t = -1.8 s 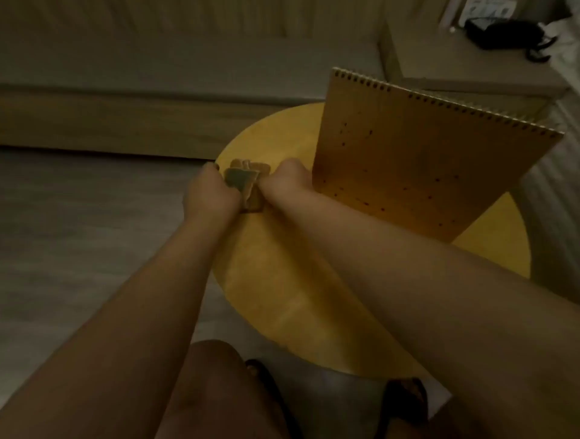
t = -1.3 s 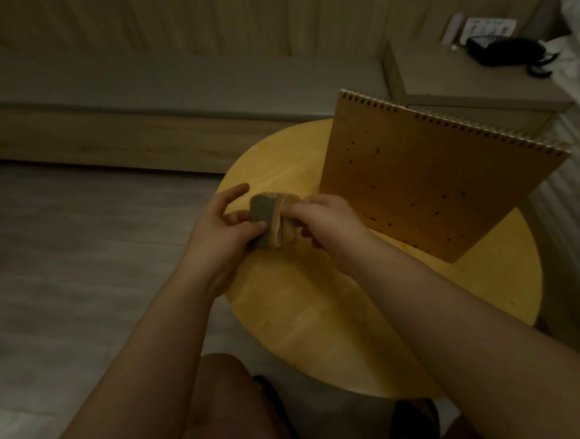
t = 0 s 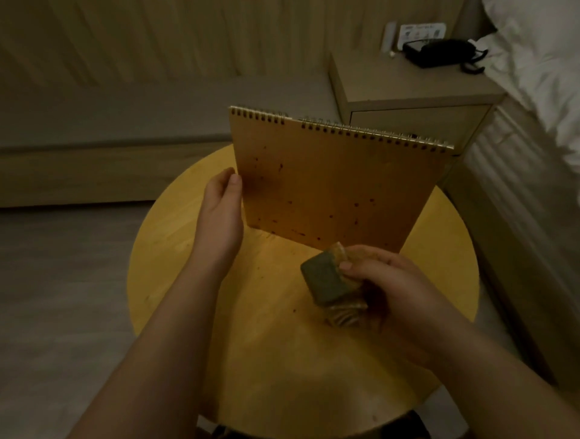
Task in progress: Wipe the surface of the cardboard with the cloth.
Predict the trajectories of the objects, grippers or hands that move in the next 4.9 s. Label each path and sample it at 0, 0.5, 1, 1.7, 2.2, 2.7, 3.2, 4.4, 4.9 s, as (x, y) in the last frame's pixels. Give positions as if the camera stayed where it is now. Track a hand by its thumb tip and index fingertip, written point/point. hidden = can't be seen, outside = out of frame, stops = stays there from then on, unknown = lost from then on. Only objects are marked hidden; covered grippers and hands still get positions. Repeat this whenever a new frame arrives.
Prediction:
gold spiral-bound cardboard stand: (332, 183) (308, 194) (302, 194) (304, 200) stops
folded green and brown cloth: (334, 283) (398, 221) (432, 174) (398, 171) (386, 173) (278, 184) (258, 181) (212, 211) (343, 199)
left hand: (233, 175)/(231, 168) (220, 184)/(238, 199) (206, 184)/(229, 177) (203, 184)/(223, 179) (204, 184)/(223, 178) (203, 184)/(221, 179) (202, 186)/(220, 179) (219, 186)/(220, 174) (204, 185)/(219, 173)
right hand: (339, 270)/(325, 261) (413, 214)/(397, 180) (419, 164)/(427, 141) (404, 170)/(410, 141) (391, 169)/(397, 146) (292, 181)/(286, 152) (277, 175)/(272, 149) (230, 210)/(228, 181) (345, 201)/(355, 172)

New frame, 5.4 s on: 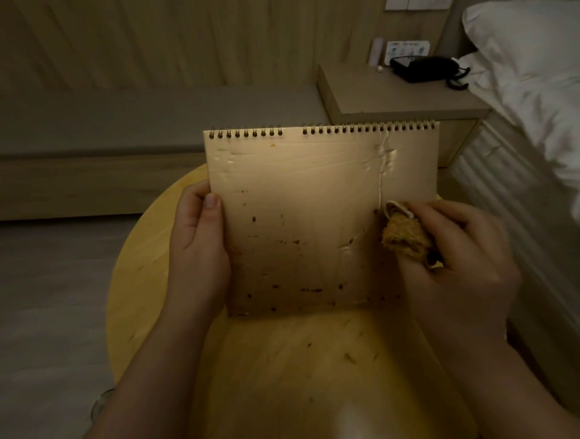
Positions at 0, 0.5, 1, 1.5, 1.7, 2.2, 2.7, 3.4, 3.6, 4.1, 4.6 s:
folded green and brown cloth: (408, 234) (246, 259) (314, 248) (427, 243) (409, 257) (251, 284) (306, 271) (404, 275) (361, 282) (241, 301) (383, 282)
left hand: (209, 192)/(231, 181) (211, 193)/(235, 187) (208, 188)/(229, 177) (208, 184)/(229, 171) (209, 184)/(230, 171) (209, 188)/(228, 177) (207, 184)/(227, 170) (206, 183)/(229, 169) (205, 182)/(228, 168) (208, 190)/(228, 181) (206, 183)/(228, 168)
right hand: (410, 230)/(417, 203) (264, 252)/(260, 222) (324, 254)/(325, 217) (434, 239)/(437, 213) (414, 253)/(421, 225) (272, 273)/(265, 251) (319, 273)/(317, 238) (408, 272)/(412, 245) (363, 278)/(368, 251) (263, 287)/(249, 270) (386, 277)/(390, 250)

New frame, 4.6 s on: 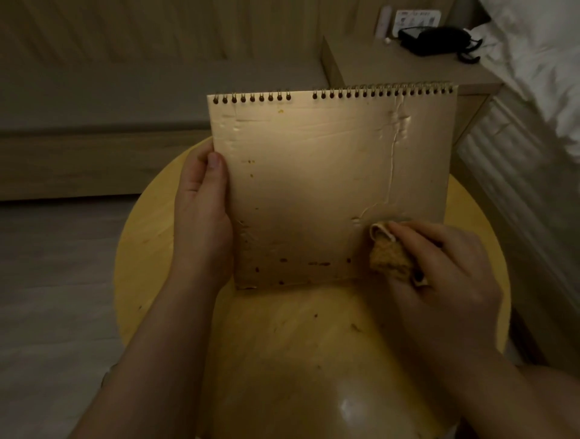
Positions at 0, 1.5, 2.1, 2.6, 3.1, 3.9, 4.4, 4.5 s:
folded green and brown cloth: (391, 253) (332, 290) (412, 273) (427, 164) (403, 183) (402, 128) (391, 200) (390, 234)
right hand: (395, 248)/(400, 221) (337, 285)/(337, 259) (420, 278)/(422, 252) (442, 161)/(443, 138) (419, 190)/(422, 155) (421, 129)/(424, 95) (403, 201)/(403, 174) (397, 236)/(397, 210)

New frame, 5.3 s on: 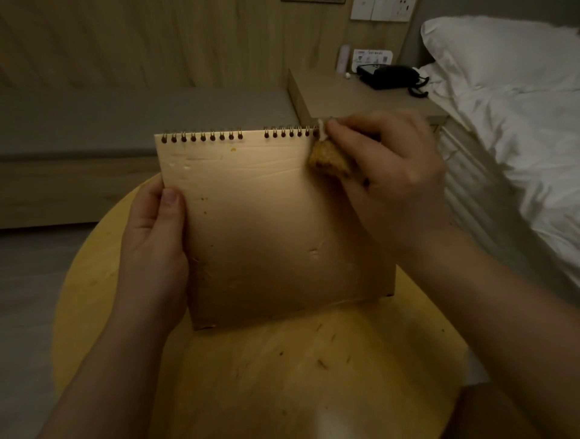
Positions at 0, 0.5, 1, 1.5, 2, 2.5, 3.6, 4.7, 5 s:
folded green and brown cloth: (330, 152) (322, 317) (295, 167) (284, 317) (250, 191) (246, 319) (211, 326) (212, 314) (203, 312)
right hand: (348, 143)/(348, 119) (322, 312)/(320, 293) (303, 153)/(305, 133) (285, 309)/(280, 288) (261, 174)/(259, 154) (248, 311)/(246, 292) (214, 315)/(214, 303) (212, 305)/(213, 288) (207, 296)/(205, 279)

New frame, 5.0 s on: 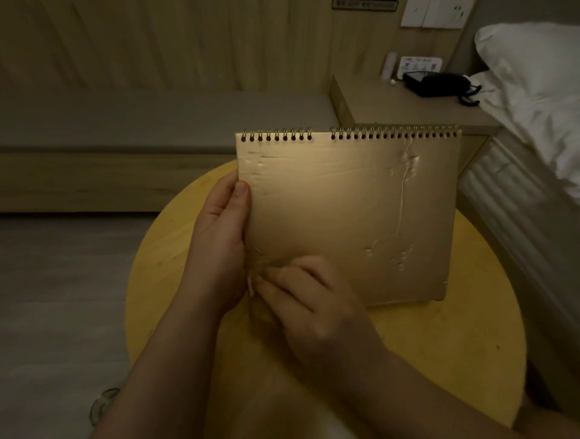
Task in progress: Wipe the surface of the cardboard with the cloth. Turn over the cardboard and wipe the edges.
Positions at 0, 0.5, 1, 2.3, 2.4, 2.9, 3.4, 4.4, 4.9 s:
gold spiral-bound cardboard stand: (350, 222) (348, 222) (348, 220) (343, 221) (343, 221) (350, 221) (352, 218) (374, 185) (378, 192)
folded green and brown cloth: (266, 299) (260, 187) (267, 323) (381, 289) (429, 284) (485, 232) (492, 226) (556, 189) (514, 193)
left hand: (241, 182)/(266, 167) (246, 187)/(266, 169) (241, 181)/(260, 164) (239, 182)/(258, 169) (239, 181)/(261, 168) (240, 176)/(253, 158) (236, 167)/(253, 157) (231, 143)/(233, 122) (288, 203)/(282, 187)
right hand: (270, 284)/(267, 268) (277, 174)/(268, 160) (270, 314)/(267, 299) (389, 295)/(379, 272) (430, 289)/(425, 263) (457, 221)/(444, 200) (460, 217)/(447, 210) (522, 164)/(506, 171) (481, 148)/(464, 153)

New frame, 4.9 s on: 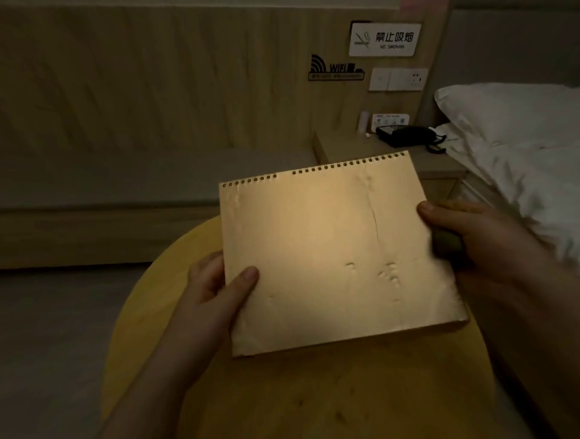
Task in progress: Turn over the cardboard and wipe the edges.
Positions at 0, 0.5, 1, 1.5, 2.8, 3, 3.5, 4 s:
gold spiral-bound cardboard stand: (331, 249) (314, 237) (312, 244) (309, 240) (300, 239) (300, 240) (296, 242) (304, 235)
folded green and brown cloth: (448, 244) (433, 235) (470, 266) (334, 302) (268, 321) (225, 326) (417, 295) (428, 245)
left hand: (247, 265)/(248, 247) (229, 261)/(221, 227) (227, 251)/(224, 232) (226, 245)/(229, 226) (220, 246)/(221, 228) (216, 246)/(218, 229) (215, 250)/(211, 227) (223, 261)/(204, 224)
right hand: (416, 207)/(404, 211) (404, 197)/(396, 206) (454, 270)/(465, 232) (334, 306)/(335, 282) (266, 345)/(259, 321) (229, 351)/(217, 328) (415, 304)/(418, 278) (379, 209)/(386, 224)

